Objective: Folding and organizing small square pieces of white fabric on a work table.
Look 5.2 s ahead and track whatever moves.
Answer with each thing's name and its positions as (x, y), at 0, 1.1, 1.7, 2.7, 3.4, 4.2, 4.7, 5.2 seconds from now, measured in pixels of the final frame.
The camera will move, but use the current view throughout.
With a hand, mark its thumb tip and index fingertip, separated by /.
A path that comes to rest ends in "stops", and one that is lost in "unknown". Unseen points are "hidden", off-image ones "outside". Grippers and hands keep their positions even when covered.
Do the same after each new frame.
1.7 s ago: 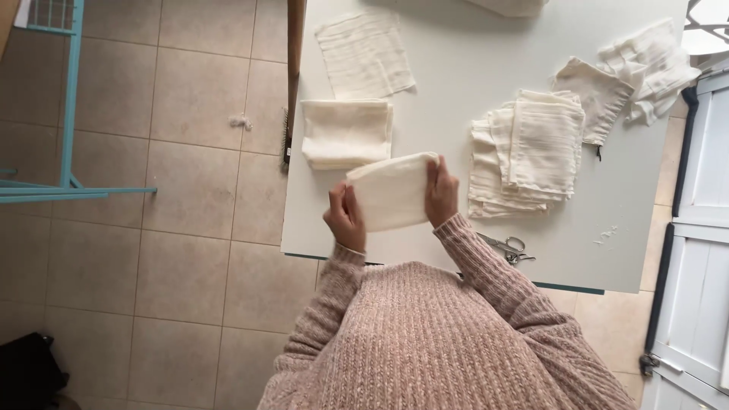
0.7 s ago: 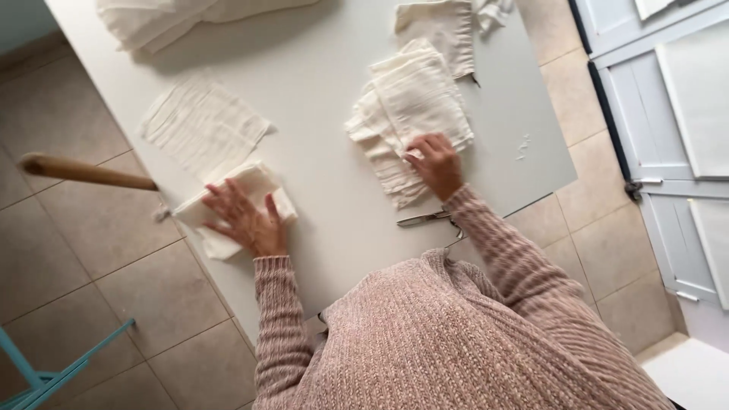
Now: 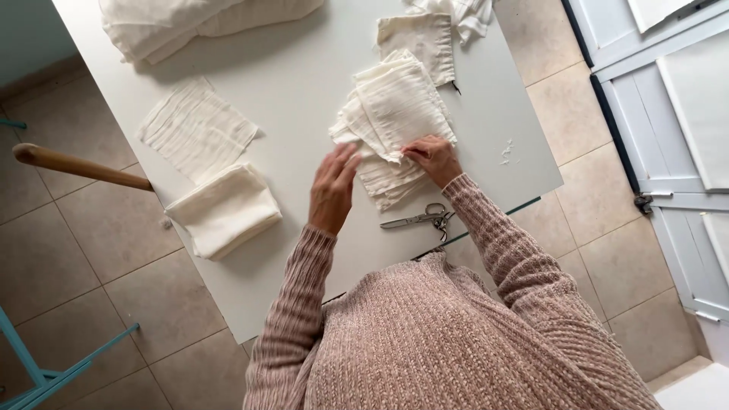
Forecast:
white fabric square: (403, 109) (434, 215) (414, 273) (367, 290) (344, 280) (337, 298) (340, 280) (341, 272)
left hand: (356, 168)/(361, 152) (415, 190)/(408, 174) (388, 255)/(392, 252) (345, 286)/(353, 255) (334, 285)/(334, 253) (316, 277)/(327, 273) (311, 270)/(324, 252) (295, 263)/(304, 243)
right hand: (404, 152)/(404, 150) (443, 168)/(439, 160) (401, 232)/(408, 233) (362, 244)/(367, 251) (348, 235)/(338, 227) (361, 238)/(344, 241) (374, 233)/(348, 240) (368, 245)/(363, 250)

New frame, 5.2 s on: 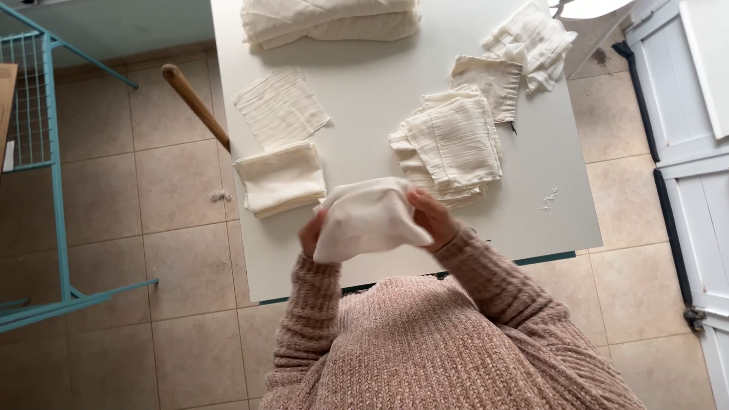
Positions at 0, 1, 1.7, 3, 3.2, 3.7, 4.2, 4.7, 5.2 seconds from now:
white fabric square: (368, 220) (378, 273) (341, 239) (267, 162) (274, 173) stops
white fabric square: (454, 141) (454, 141) (454, 141) (454, 141) (441, 126) (423, 172) (392, 183) (370, 195) (384, 209)
left hand: (325, 216)/(339, 200) (330, 323)/(313, 319) (286, 237)/(279, 234) (324, 145)/(300, 114) (361, 152)/(354, 126) (381, 153)/(391, 141) (375, 169)/(379, 165) (355, 173)/(357, 160) (366, 207)/(368, 190)
right hand: (400, 198)/(395, 201) (430, 249)/(427, 256) (379, 219)/(386, 211) (440, 146)/(449, 139) (446, 127)/(452, 128) (447, 145)/(467, 136) (406, 171)/(408, 168) (376, 204)/(388, 180) (398, 186)/(392, 173)

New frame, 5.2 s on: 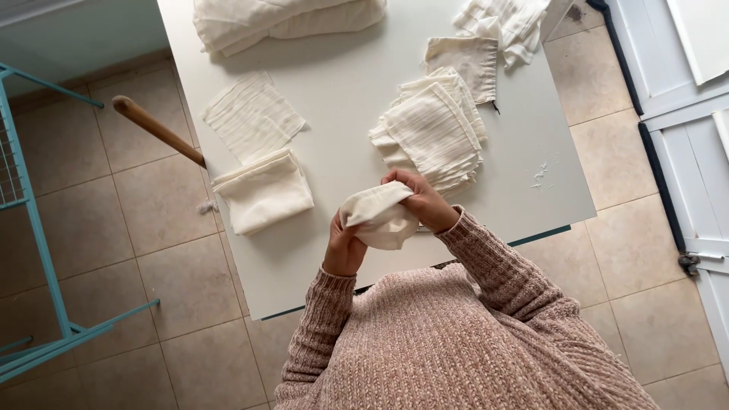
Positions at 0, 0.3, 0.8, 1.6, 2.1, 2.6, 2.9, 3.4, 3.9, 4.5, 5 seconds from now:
white fabric square: (379, 214) (380, 215) (365, 214) (359, 224) (363, 260) (348, 271) (348, 297) (337, 248) (355, 243) (365, 248) (364, 247)
left hand: (361, 219)/(360, 201) (362, 220)/(368, 197) (342, 227)/(351, 199) (308, 215)/(314, 202) (329, 309)/(330, 295) (284, 278)/(288, 274) (310, 365)/(285, 351) (283, 296)/(282, 294) (309, 282)/(302, 294) (341, 239)/(341, 235) (350, 242)/(357, 237)
right hand: (390, 195)/(382, 182) (378, 196)/(377, 192) (376, 195)/(372, 180) (386, 244)/(353, 222) (368, 218)/(359, 211) (406, 277)/(405, 278) (399, 268)/(400, 260) (390, 244)/(399, 236) (388, 205)/(390, 186) (386, 237)/(387, 227) (371, 250)/(371, 222)

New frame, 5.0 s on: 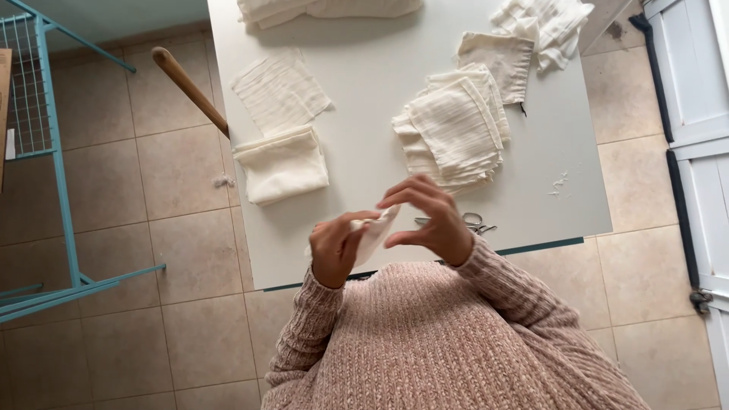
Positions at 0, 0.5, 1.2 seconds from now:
white fabric square: (372, 232) (378, 229) (368, 216)
left hand: (362, 221)/(369, 218) (369, 213)/(379, 207) (337, 201)/(345, 198)
right hand: (382, 230)/(385, 204) (544, 148)/(549, 145) (411, 208)/(398, 203)

